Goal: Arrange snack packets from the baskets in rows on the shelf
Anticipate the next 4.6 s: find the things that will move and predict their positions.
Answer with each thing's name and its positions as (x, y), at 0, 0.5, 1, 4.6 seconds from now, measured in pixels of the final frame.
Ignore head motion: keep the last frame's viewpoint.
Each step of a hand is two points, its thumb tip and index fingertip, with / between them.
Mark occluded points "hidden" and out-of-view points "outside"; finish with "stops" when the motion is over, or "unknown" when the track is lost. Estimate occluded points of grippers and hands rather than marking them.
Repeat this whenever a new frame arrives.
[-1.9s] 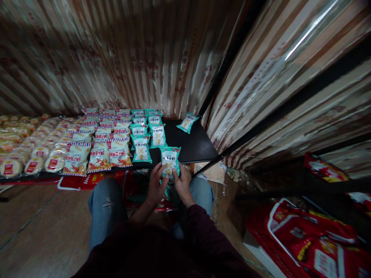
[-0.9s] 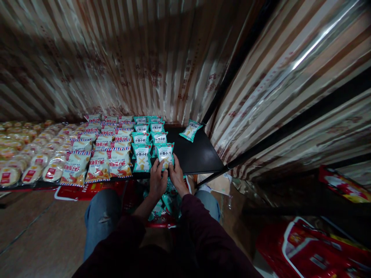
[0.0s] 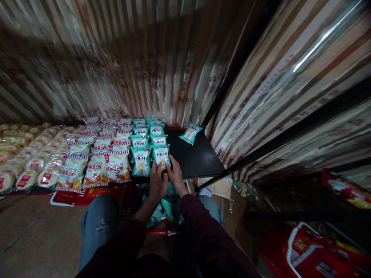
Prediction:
left hand: (164, 174)/(162, 163) (164, 175)/(161, 164) (163, 182)/(161, 169) unknown

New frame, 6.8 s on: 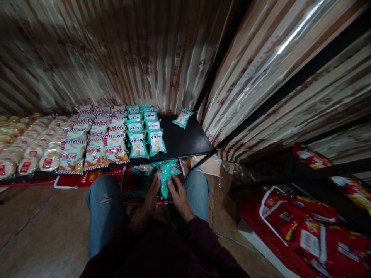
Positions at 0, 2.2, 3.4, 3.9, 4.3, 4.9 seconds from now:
teal and white snack packet: (166, 178) (178, 149) (172, 118) (170, 112) (167, 112) (166, 113)
left hand: (160, 181)/(159, 172) (175, 161)/(176, 150) (176, 122)/(171, 119) (177, 117)/(173, 115) (177, 116)/(173, 114) (172, 119)/(171, 117)
right hand: (169, 182)/(168, 175) (183, 153)/(184, 146) unknown

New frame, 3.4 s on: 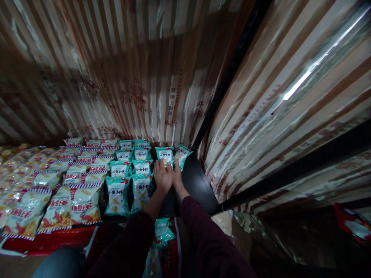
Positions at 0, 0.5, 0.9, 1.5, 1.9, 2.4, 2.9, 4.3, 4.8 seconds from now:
teal and white snack packet: (165, 158) (164, 151) (161, 150) (160, 150) (160, 151) (159, 154) stops
left hand: (168, 165)/(163, 160) (171, 158)/(166, 154) (171, 157)/(166, 153) (165, 159)/(165, 155) (166, 161)/(165, 158) (175, 191)/(175, 183) (170, 219)/(174, 213) (145, 254)/(143, 251) (145, 253)/(144, 246)

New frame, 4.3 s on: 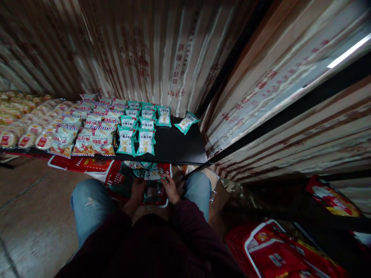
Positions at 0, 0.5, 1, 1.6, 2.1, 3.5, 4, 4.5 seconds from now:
teal and white snack packet: (152, 177) (151, 179) (158, 172) (159, 176) (151, 175) (161, 177) (163, 169) (169, 157)
left hand: (146, 180)/(145, 179) (146, 177)/(146, 175) (150, 174)/(150, 172) (154, 181)/(152, 173) (157, 182)/(150, 173) (160, 185)/(159, 178) (163, 176)/(162, 170) (166, 165)/(163, 160)
right hand: (161, 180)/(161, 177) (156, 187)/(156, 171) (160, 179)/(161, 171) (164, 179)/(160, 175) (158, 188)/(157, 178) (167, 172)/(165, 169) (169, 174)/(169, 164) (174, 162)/(176, 154)

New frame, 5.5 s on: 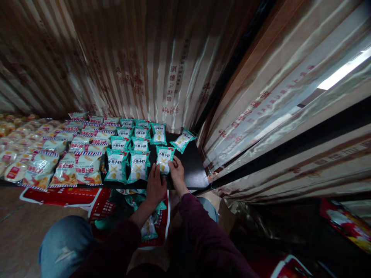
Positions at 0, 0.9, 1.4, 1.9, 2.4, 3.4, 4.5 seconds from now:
teal and white snack packet: (165, 159) (161, 145) stops
teal and white snack packet: hidden hidden hidden hidden hidden (141, 221) (150, 214)
left hand: (163, 179)/(160, 165) (163, 163)/(161, 152) (162, 161)/(160, 150) (162, 164)/(161, 153) (165, 190)/(165, 177) unknown
right hand: (169, 161)/(172, 156) (165, 146)/(166, 142) (165, 146)/(167, 142) (166, 150)/(170, 146) (167, 174)/(167, 167) (148, 221)/(144, 213) (159, 214)/(160, 201)

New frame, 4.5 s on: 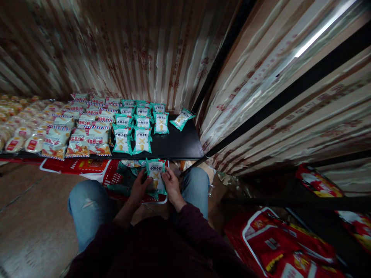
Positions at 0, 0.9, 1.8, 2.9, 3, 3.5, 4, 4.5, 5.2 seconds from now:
teal and white snack packet: (155, 175) (162, 166) (155, 172) (163, 164) (163, 164) (167, 152) (167, 141) (165, 135) (162, 134)
left hand: (152, 177)/(148, 167) (158, 175)/(155, 166) (156, 189)/(154, 179) (158, 174)/(157, 162) (158, 174)/(157, 162) (160, 164)/(161, 154) (163, 154)/(163, 142) (164, 148)/(163, 136) (162, 147)/(164, 135)
right hand: (163, 173)/(163, 166) (167, 170)/(166, 164) (165, 175)/(161, 169) (163, 176)/(166, 164) (163, 175)/(165, 165) (170, 160)/(173, 152) (171, 147)/(173, 141) (170, 140)/(171, 135) (167, 139)/(169, 133)

